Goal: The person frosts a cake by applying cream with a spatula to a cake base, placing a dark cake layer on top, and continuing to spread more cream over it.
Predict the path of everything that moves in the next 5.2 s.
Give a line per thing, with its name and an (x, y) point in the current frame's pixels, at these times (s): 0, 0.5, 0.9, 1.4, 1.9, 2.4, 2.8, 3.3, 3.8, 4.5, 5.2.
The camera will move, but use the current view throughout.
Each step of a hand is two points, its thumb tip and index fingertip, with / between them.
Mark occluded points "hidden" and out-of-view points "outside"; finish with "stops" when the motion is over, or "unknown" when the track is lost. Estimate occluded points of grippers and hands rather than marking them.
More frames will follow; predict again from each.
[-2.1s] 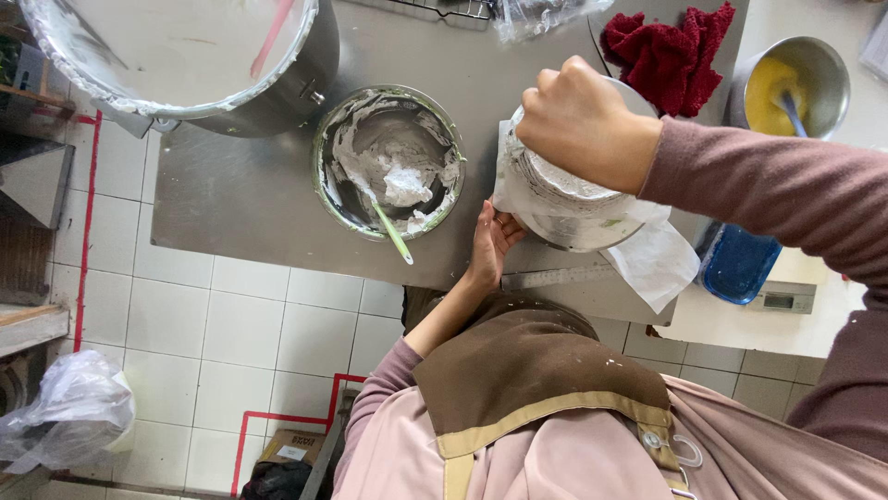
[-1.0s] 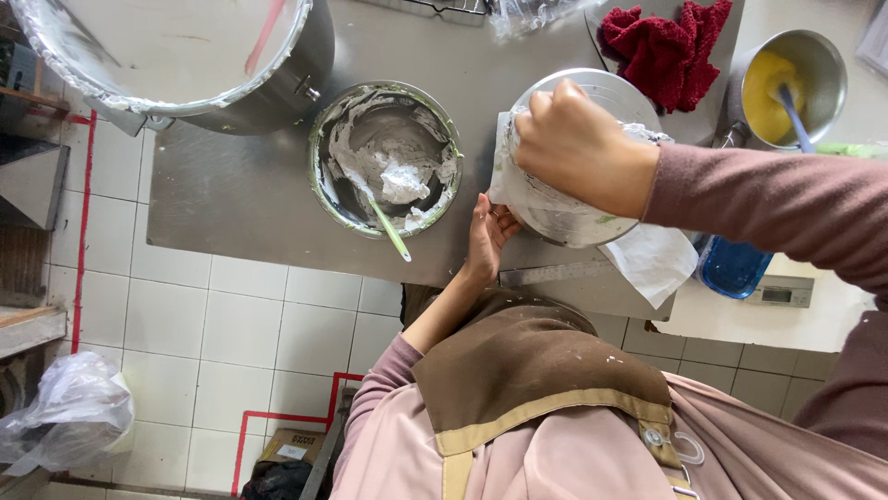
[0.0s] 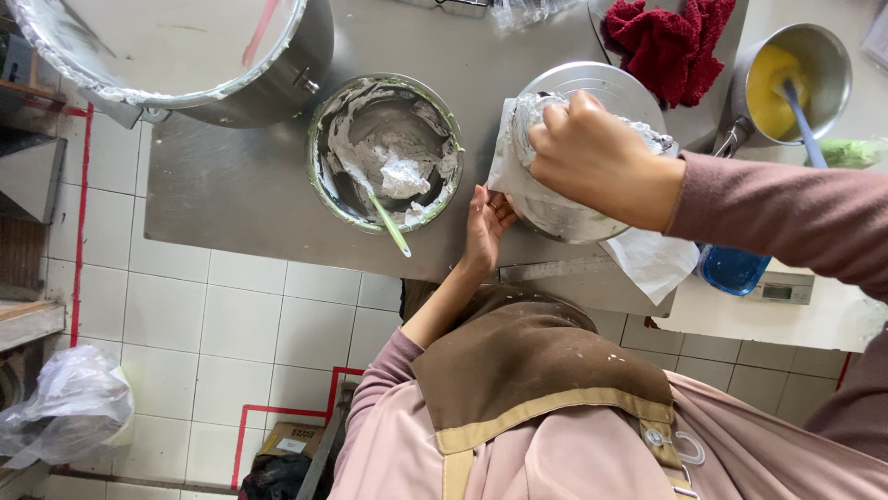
offset spatula with light blue handle: hidden (527, 114) (435, 160) (442, 171) (557, 127) (533, 142) (524, 144) (517, 117) (547, 85) (545, 96) hidden
half-round cream-covered cake on parchment: (588, 144) (582, 146) (568, 149) stops
left hand: (475, 187)/(505, 170) (474, 195)/(483, 176) (444, 212)/(419, 203) (440, 214)/(402, 204) (483, 194)/(503, 185) (484, 191)/(509, 180) (485, 191)/(510, 184) (487, 193)/(513, 187) (486, 192)/(507, 183) (483, 189)/(506, 180) (476, 177)/(497, 163)
right hand: (579, 163)/(588, 157) (562, 112)/(589, 101) (448, 156)/(455, 152) (458, 148)/(463, 155) (590, 128)/(574, 114) (587, 150)/(587, 149) (568, 124)/(577, 128) (562, 89)/(572, 94) (575, 59)/(581, 57) (577, 75)/(584, 71) (579, 140)/(586, 142)

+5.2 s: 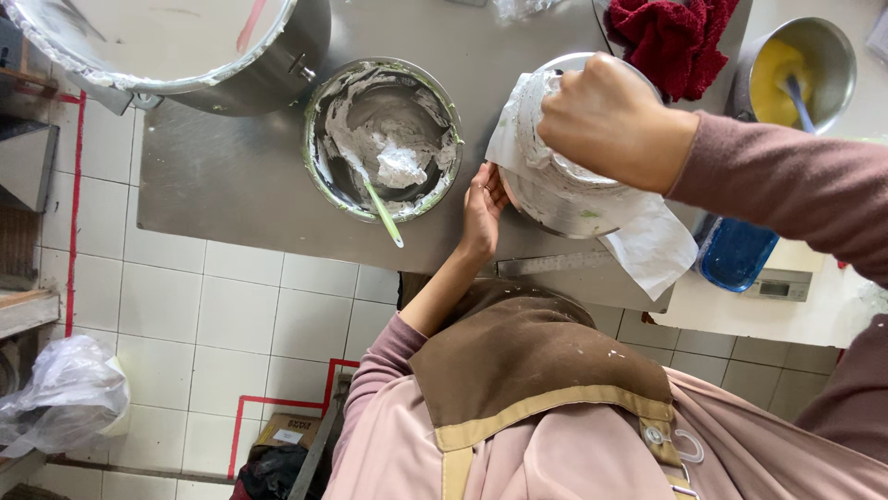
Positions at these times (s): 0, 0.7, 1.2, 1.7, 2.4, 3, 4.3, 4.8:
offset spatula with light blue handle: hidden hidden hidden hidden (719, 126) (679, 164) (661, 206) (627, 214)
round metal cake turntable: (581, 146) (581, 150) (581, 153) (582, 154) (589, 155) (609, 159) (620, 157) (619, 154)
half-round cream-covered cake on parchment: (580, 137) (591, 145) (592, 142) (592, 143) (603, 152) (618, 157) (636, 156) (635, 153)
left hand: (479, 169)/(501, 155) (492, 187)/(519, 178) (470, 169)/(491, 152) (481, 177)/(503, 169) (464, 195)/(497, 186) (473, 206)/(501, 193) (482, 212)/(507, 196) (480, 210)/(504, 193)
right hand: (585, 132)/(593, 134) (588, 102)/(600, 103) (601, 151)/(610, 154) (606, 158)/(614, 162) (750, 153)/(750, 128) (696, 186)/(701, 170) (671, 229)/(678, 214) (636, 239)/(644, 231)

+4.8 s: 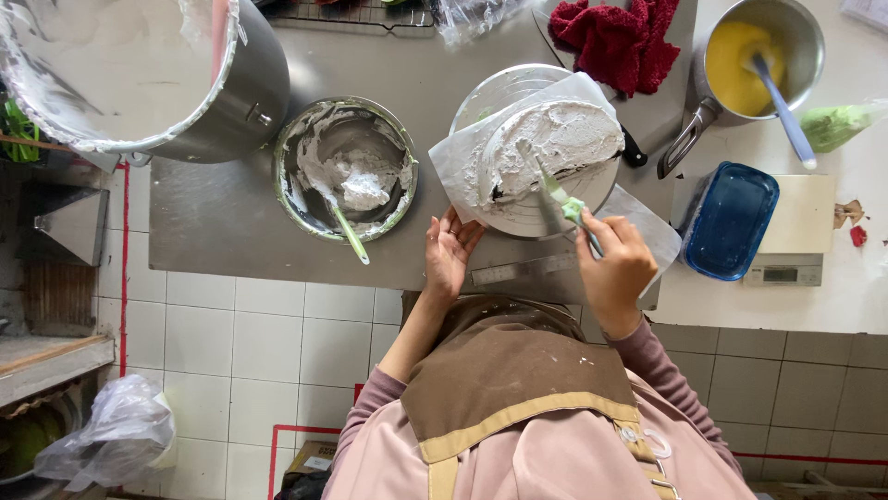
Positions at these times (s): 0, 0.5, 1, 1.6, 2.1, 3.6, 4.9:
offset spatula with light blue handle: (568, 206) (562, 210) (539, 212) (588, 181) (568, 200) (497, 149) hidden
half-round cream-covered cake on parchment: (549, 147) (548, 148) (546, 148) (545, 150) (544, 152) (518, 152) (518, 160)
left hand: (433, 218)/(462, 200) (434, 218)/(462, 201) (434, 217)/(461, 200) (435, 219)/(460, 199) (431, 214)/(456, 193) (431, 208)/(472, 197) (417, 199)/(446, 179)
right hand: (580, 229)/(585, 220) (572, 233)/(578, 225) (561, 229)/(566, 221) (601, 200)/(608, 193) (595, 212)/(596, 199) (536, 139)/(515, 123) (497, 158)/(499, 141)

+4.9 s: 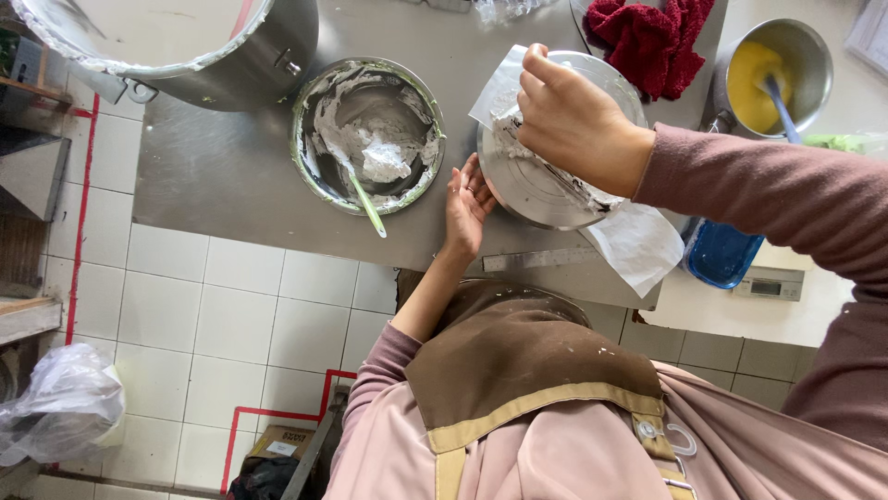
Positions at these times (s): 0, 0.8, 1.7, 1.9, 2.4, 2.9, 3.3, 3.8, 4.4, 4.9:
offset spatula with light blue handle: hidden hidden (682, 100) (669, 140) (651, 154) (630, 167) (620, 187) (631, 173) (598, 194) (601, 198)
left hand: (452, 170)/(478, 155) (458, 174)/(487, 162) (463, 190)/(490, 181) (453, 188)/(484, 182) (451, 189)/(481, 178) (445, 184)/(477, 172) (447, 183)/(478, 172) stops
right hand: (561, 126)/(565, 108) (590, 144)/(593, 136) (715, 112)/(709, 90) (695, 149)/(693, 133) (681, 169)/(680, 149) (645, 184)/(648, 168) (636, 199)/(637, 184) (642, 195)/(645, 179) (616, 211)/(619, 193) (627, 212)/(629, 193)

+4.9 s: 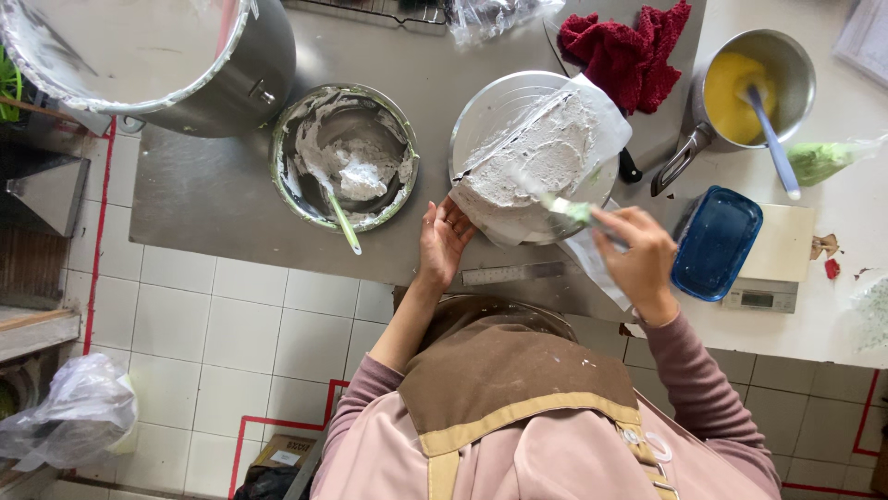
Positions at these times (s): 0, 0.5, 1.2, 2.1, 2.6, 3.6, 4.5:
offset spatula with light blue handle: (574, 211) (548, 218) (591, 169) (582, 158) (617, 140) (603, 164) (382, 173)
round metal cake turntable: (536, 157) (534, 154) (531, 153) (532, 156) (533, 156) (513, 147) (534, 152)
half-round cream-covered cake on parchment: (537, 153) (536, 149) (532, 152) (530, 152) (532, 154) (510, 149) (538, 147)
left hand: (429, 203)/(460, 191) (430, 206)/(462, 192) (437, 208)/(467, 199) (439, 212)/(467, 201) (438, 211)/(468, 198) (430, 227)/(459, 206) (358, 256)/(363, 246)
right hand: (600, 225)/(600, 206) (567, 234)/(566, 218) (608, 188)/(607, 174) (604, 178)/(597, 166) (632, 155)/(636, 144) (618, 184)/(622, 168) (397, 182)/(397, 171)

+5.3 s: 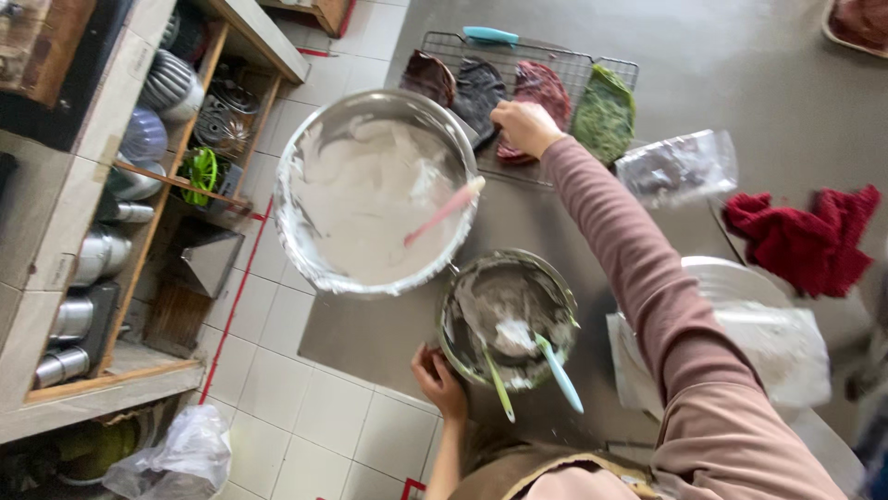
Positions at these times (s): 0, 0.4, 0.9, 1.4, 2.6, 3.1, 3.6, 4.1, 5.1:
thin dark cake layer: (477, 94) (482, 94) (481, 97) (478, 101) (611, 324) (678, 372) (719, 344) (700, 315) (718, 360)
left hand: (434, 356)/(426, 344) (439, 360)/(429, 349) (439, 363)/(427, 352) (438, 364)/(425, 354) (582, 358)/(582, 302) (753, 453)/(745, 429) (700, 400)/(703, 387) (679, 341)/(684, 339) (831, 437)/(825, 407)
right hand: (505, 131)/(499, 123) (483, 138)/(477, 135) (487, 146)/(479, 141) (476, 119)/(480, 115) (712, 369)/(670, 363) (795, 392)/(730, 378) (861, 392)/(839, 382) (846, 368)/(836, 353) (846, 473)/(777, 402)

